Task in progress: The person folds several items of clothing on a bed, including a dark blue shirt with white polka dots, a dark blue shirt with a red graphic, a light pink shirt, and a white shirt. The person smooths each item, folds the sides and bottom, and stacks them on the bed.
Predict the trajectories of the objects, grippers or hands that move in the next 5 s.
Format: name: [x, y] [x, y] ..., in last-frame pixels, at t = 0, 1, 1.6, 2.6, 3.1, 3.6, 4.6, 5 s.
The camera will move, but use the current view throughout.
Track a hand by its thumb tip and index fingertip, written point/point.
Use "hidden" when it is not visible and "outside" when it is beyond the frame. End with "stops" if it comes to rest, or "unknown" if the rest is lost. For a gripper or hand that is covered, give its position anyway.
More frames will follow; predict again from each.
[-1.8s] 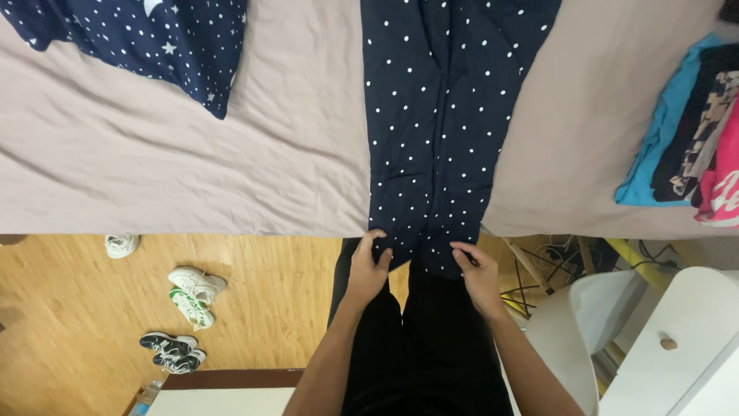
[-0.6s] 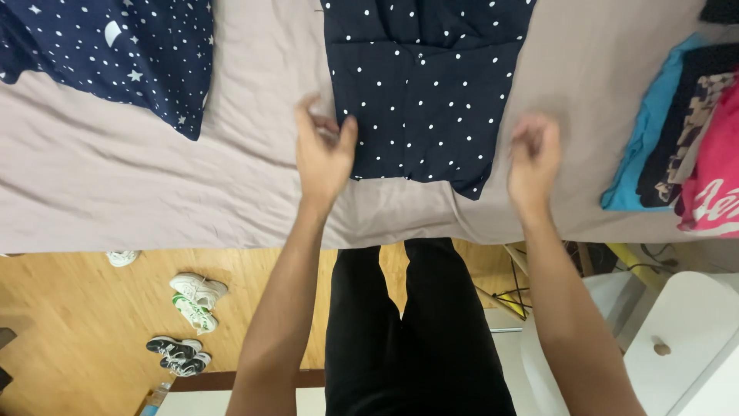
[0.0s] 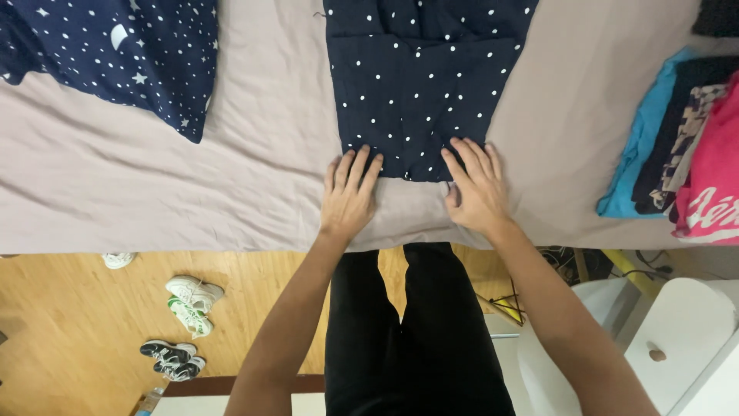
dark blue shirt with white polka dots: [421, 92] [419, 116] [421, 114] [385, 187] outside outside outside outside
left hand: [366, 190]/[377, 156] [371, 108]/[360, 83] [383, 138]/[374, 101] [314, 284]/[366, 260] outside outside outside/[713, 183] outside
right hand: [455, 184]/[448, 150] [501, 120]/[490, 98] [424, 166]/[425, 127] [436, 205]/[417, 191] outside outside outside outside

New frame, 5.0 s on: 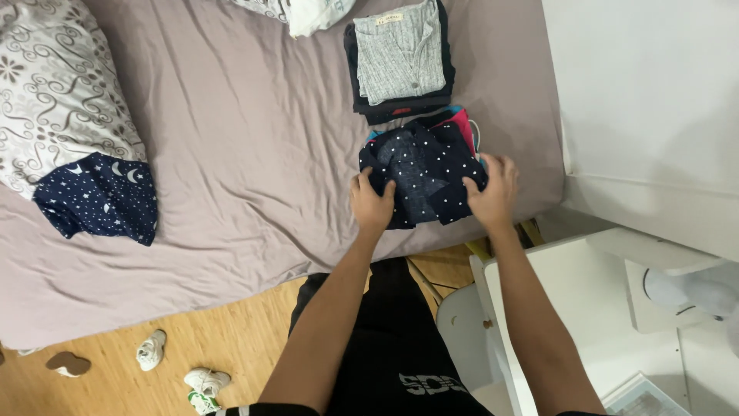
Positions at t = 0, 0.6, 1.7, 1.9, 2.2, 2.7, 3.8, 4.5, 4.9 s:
dark blue shirt with white polka dots: [423, 176] [415, 168] [414, 174] [413, 175] [412, 177] [410, 178] [400, 174] [384, 197] [384, 197]
left hand: [393, 183]/[368, 167] [358, 164]/[359, 161] [381, 198]/[382, 181] [405, 202]/[407, 175] [396, 182]/[395, 157] [392, 222]/[400, 201] [396, 188]/[368, 167] [309, 238]/[289, 220] [163, 358]/[154, 347]
right hand: [467, 179]/[484, 154] [461, 154]/[457, 137] [443, 184]/[433, 173] [431, 186]/[421, 178] [435, 174]/[420, 157] [445, 205]/[437, 190] [444, 165]/[449, 156] [343, 231]/[339, 220] [171, 336]/[162, 326]

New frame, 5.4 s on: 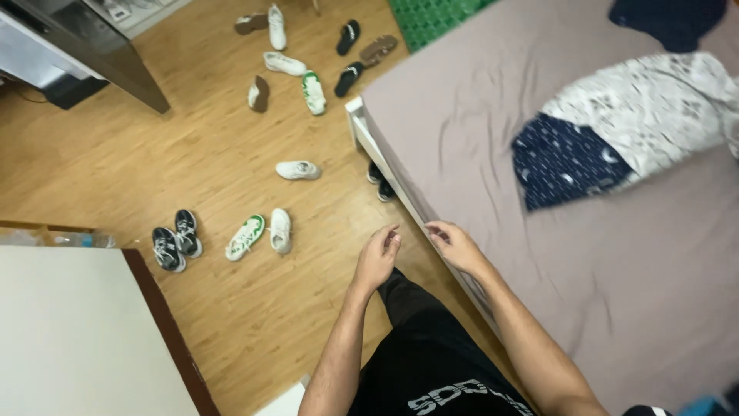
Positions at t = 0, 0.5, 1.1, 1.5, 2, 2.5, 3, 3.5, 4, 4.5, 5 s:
dark blue shirt with red graphic: [672, 17] [672, 17] [672, 17] [672, 17] [672, 17] [672, 17] [672, 17] [622, 31] outside outside outside
left hand: [397, 237]/[394, 224] [335, 110]/[338, 106] outside outside [474, 4]/[485, 6] [542, 48]/[552, 48] [523, 85]/[552, 72] [522, 82]/[551, 66] [488, 46]/[514, 36] [470, 31]/[498, 19] outside
right hand: [431, 236]/[427, 226] [372, 105]/[370, 101] [363, 35]/[367, 32] [402, 40]/[407, 40] [490, 39]/[496, 38] [546, 61]/[555, 56] [565, 77]/[590, 72] [547, 80]/[554, 82] [505, 44]/[497, 61] [478, 33]/[475, 36] [456, 20]/[477, 12]

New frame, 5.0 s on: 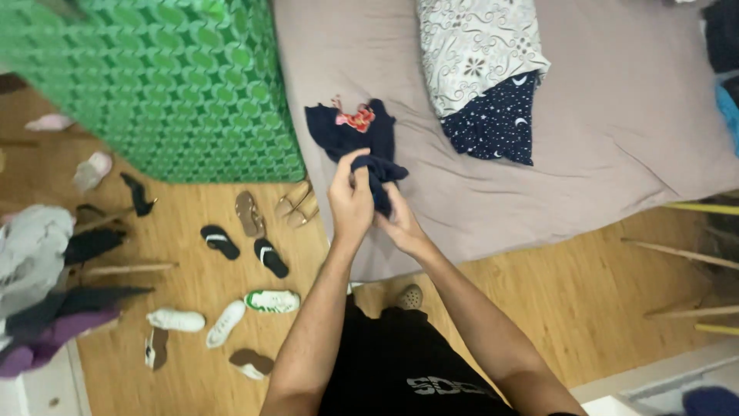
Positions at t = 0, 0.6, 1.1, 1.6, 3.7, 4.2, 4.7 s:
dark blue shirt with red graphic: [360, 144] [450, 225] outside outside outside outside outside
left hand: [360, 165]/[366, 152] [317, 183]/[320, 162] [445, 202]/[440, 190] [575, 248]/[567, 253] outside outside outside
right hand: [371, 213]/[370, 187] [520, 156]/[508, 139] [677, 123]/[676, 120] outside unknown

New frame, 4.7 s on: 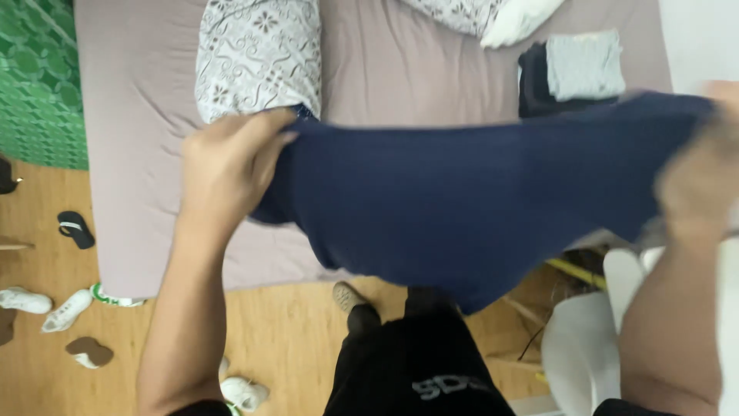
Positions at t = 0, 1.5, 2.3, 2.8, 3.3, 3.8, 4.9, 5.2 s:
dark blue shirt with red graphic: [462, 196] [419, 161] [403, 148] [417, 150] [414, 157] [422, 161] [405, 160] [401, 160]
left hand: [294, 137]/[290, 119] [355, 166]/[341, 160] [361, 200]/[356, 192] [385, 223]/[374, 208] [408, 245]/[400, 230] [377, 196]/[368, 190] [365, 134]/[359, 137] [355, 133]/[352, 136]
right hand: [685, 96]/[659, 95] [392, 128]/[386, 112] [356, 114]/[349, 110] [397, 154]/[392, 150] [397, 224]/[395, 220] [415, 235]/[412, 228] [381, 121]/[383, 123] [385, 121]/[386, 120]

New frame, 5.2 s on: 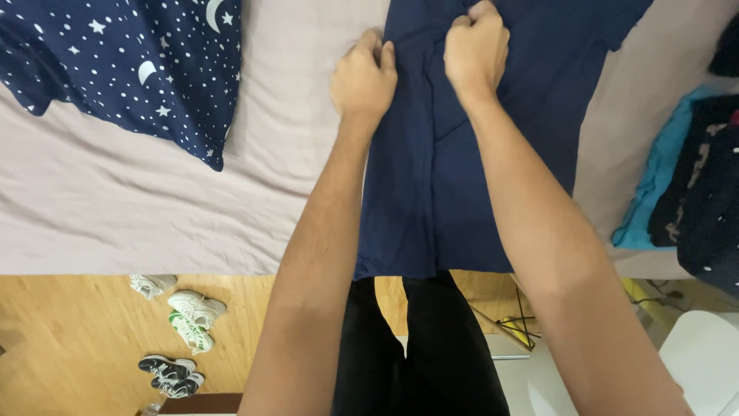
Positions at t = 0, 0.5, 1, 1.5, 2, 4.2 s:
dark blue shirt with red graphic: [471, 125] [473, 119] [477, 128] [493, 125] [477, 131] [456, 139]
right hand: [466, 19]/[468, 14] [481, 10]/[480, 12] [470, 34]/[485, 6] [547, 180]/[559, 166] [550, 247]/[560, 249] [510, 23]/[516, 28]

